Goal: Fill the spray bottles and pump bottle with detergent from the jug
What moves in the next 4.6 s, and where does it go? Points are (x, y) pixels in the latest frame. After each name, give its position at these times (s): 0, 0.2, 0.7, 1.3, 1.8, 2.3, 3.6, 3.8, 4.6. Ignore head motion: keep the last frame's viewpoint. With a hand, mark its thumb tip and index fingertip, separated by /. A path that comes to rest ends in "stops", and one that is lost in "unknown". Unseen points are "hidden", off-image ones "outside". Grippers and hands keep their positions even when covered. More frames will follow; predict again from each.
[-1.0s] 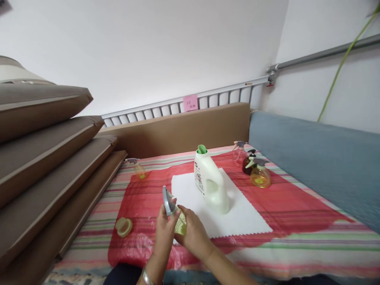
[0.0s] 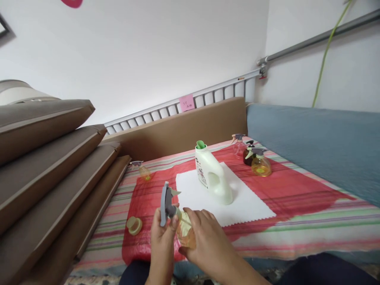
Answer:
yellow spray bottle with grey trigger: (183, 227) (183, 227) (187, 226) (189, 231) (190, 230) (189, 226) (185, 224) (186, 222) (184, 219)
left hand: (176, 214)/(172, 206) (176, 212)/(171, 207) (177, 213)/(176, 206) (181, 217)/(184, 203) (180, 218)/(183, 201) (172, 207)/(171, 199) (177, 210)/(174, 199) (171, 209)/(172, 198) (173, 207)/(173, 197)
right hand: (185, 248)/(182, 210) (184, 248)/(182, 211) (191, 244)/(185, 208) (190, 252)/(184, 212) (192, 251)/(184, 213) (192, 245)/(186, 205) (185, 240)/(182, 202) (185, 238)/(183, 201) (182, 235)/(182, 199)

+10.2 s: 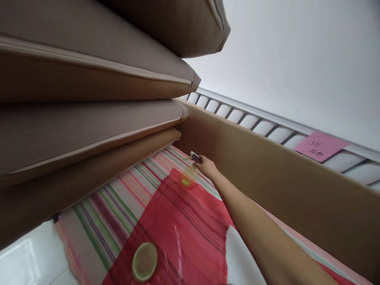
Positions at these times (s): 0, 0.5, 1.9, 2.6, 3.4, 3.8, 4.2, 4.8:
yellow spray bottle body: (189, 177) (234, 231) outside outside outside outside outside outside
grey spray head with tube: (195, 158) (245, 200) outside outside (225, 267) outside outside outside
right hand: (196, 162)/(198, 158) (237, 205)/(237, 209) outside outside outside outside outside outside

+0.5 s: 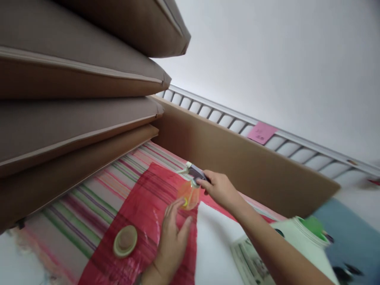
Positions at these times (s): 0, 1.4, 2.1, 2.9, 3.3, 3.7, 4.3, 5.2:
yellow spray bottle body: (188, 196) outside outside outside outside outside outside outside
grey spray head with tube: (195, 173) (209, 233) (218, 235) (181, 220) (235, 258) (228, 251) (222, 248) (230, 262)
white detergent jug with green spout: (288, 253) (288, 253) (288, 253) (288, 253) (288, 253) (288, 253) (292, 277) outside
right hand: (196, 180)/(197, 184) outside/(214, 250) outside/(217, 255) outside/(246, 273) outside/(235, 266) outside/(245, 280) outside outside

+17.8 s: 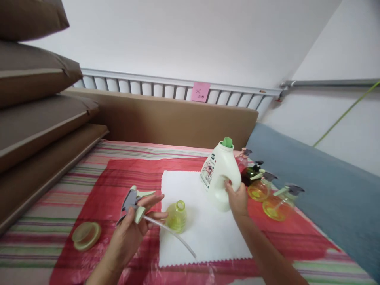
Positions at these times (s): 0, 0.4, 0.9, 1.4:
grey spray head with tube: (132, 203) (116, 186) (179, 183) (175, 201)
left hand: (133, 202)/(154, 195) (140, 183)/(150, 175) (197, 187)/(195, 181) (190, 203)/(185, 200)
right hand: (226, 181)/(229, 183) (233, 192)/(239, 184) (248, 222)/(241, 211) (228, 231)/(221, 226)

